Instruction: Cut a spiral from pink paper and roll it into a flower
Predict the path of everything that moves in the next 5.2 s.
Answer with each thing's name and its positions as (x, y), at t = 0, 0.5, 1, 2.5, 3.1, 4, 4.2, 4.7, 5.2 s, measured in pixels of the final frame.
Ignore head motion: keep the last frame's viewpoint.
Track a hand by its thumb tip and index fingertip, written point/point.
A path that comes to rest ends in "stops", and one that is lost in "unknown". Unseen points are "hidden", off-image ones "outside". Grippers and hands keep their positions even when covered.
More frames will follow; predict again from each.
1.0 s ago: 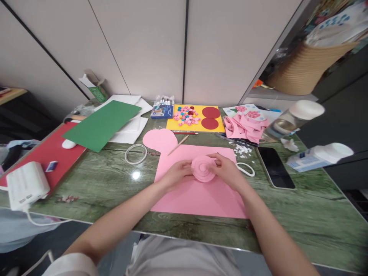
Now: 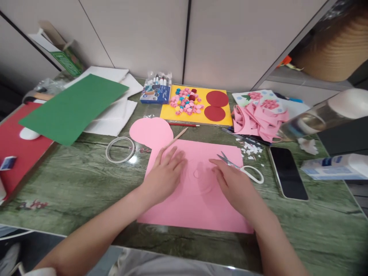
pink paper spiral: (200, 175) (189, 173) (196, 174) (200, 174) (197, 172) (198, 174) stops
roll of white tape: (120, 150) (120, 150) (120, 150) (120, 150) (117, 149) (183, 158) (189, 164) (185, 168) (183, 166)
left hand: (180, 174)/(187, 162) (171, 162)/(175, 153) (191, 190)/(194, 170) (194, 201)/(198, 174) (149, 148)/(145, 145) (186, 177)/(187, 172) (190, 183)/(193, 178) (192, 190)/(191, 183) (188, 183)/(186, 184)
right hand: (218, 172)/(209, 162) (193, 188)/(186, 171) (208, 164)/(201, 158) (205, 174)/(212, 173) (198, 174)/(208, 176) (209, 166)/(209, 150) (206, 173)/(203, 157) (198, 182)/(199, 166) (198, 181)/(200, 177)

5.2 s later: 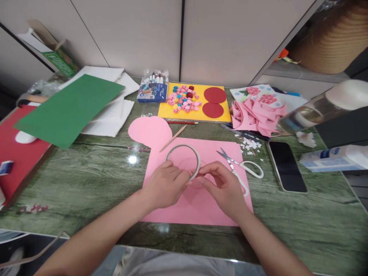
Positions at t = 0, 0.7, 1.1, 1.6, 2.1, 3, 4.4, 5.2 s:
pink paper spiral: (197, 173) (195, 174) (195, 174) (193, 174) (198, 174) (190, 169) (198, 169) (198, 173)
roll of white tape: (183, 163) (181, 163) (180, 163) (180, 166) (199, 188) (133, 142) stops
small piece of white tape: hidden hidden hidden hidden hidden (190, 163) (214, 165) (197, 171)
left hand: (189, 181)/(187, 182) (189, 179)/(183, 181) (189, 178)/(184, 177) (188, 181)/(183, 183) (194, 199)/(189, 203) (188, 164)/(194, 169) (188, 173)/(197, 165) (186, 184)/(193, 173)
right hand: (199, 178)/(200, 174) (200, 177)/(200, 177) (205, 173)/(199, 166) (200, 174)/(199, 174) (208, 169)/(208, 170) (202, 180)/(190, 162) (216, 163)/(215, 165) (202, 167)/(200, 171)

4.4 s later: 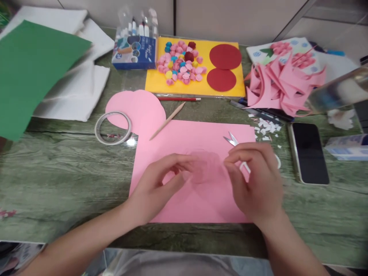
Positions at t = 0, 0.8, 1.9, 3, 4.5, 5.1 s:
pink paper spiral: (201, 167) (199, 167) (198, 168) (197, 167) (199, 169) (194, 163)
small piece of white tape: (224, 163) (198, 163) (196, 164) (195, 163) hidden (196, 167)
left hand: (187, 173)/(198, 161) (183, 181)/(193, 167) (185, 181)/(193, 167) (185, 182)/(193, 167) (190, 182)/(194, 168) (181, 158)/(181, 146)
right hand: (228, 160)/(226, 163) (204, 159)/(202, 164) (201, 160)/(202, 164) (203, 160)/(203, 163) (208, 172)/(199, 166) (203, 167)/(202, 168)

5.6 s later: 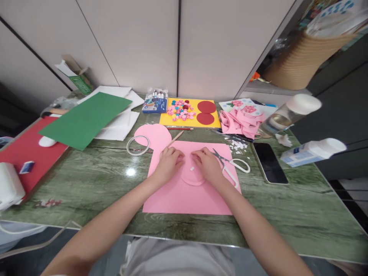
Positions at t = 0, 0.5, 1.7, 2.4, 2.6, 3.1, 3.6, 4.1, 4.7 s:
left hand: (183, 162)/(183, 157) (184, 161)/(187, 162) (189, 164)/(188, 169) stops
right hand: (195, 158)/(192, 155) (195, 158)/(193, 158) (190, 171)/(195, 167) (194, 164)/(190, 163) (195, 163)/(190, 163) (193, 164)/(190, 164) stops

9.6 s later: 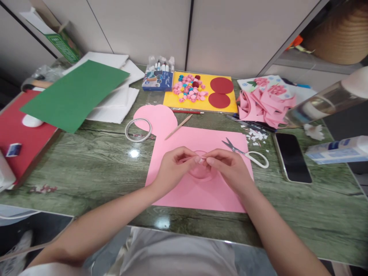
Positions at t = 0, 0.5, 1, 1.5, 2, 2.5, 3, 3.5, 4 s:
left hand: (201, 159)/(198, 160) (201, 159)/(198, 161) (201, 160)/(198, 162) (201, 160)/(198, 161) (201, 161)/(198, 162) (202, 161)/(200, 162) (203, 163)/(202, 162) (202, 167)/(205, 165) (201, 174)/(209, 170)
right hand: (206, 160)/(202, 159) (203, 161)/(201, 158) (204, 161)/(201, 158) (204, 161)/(201, 159) (203, 163)/(201, 160) (204, 164)/(203, 162) (204, 164)/(206, 164) (202, 168)/(209, 168) (201, 171)/(212, 170)

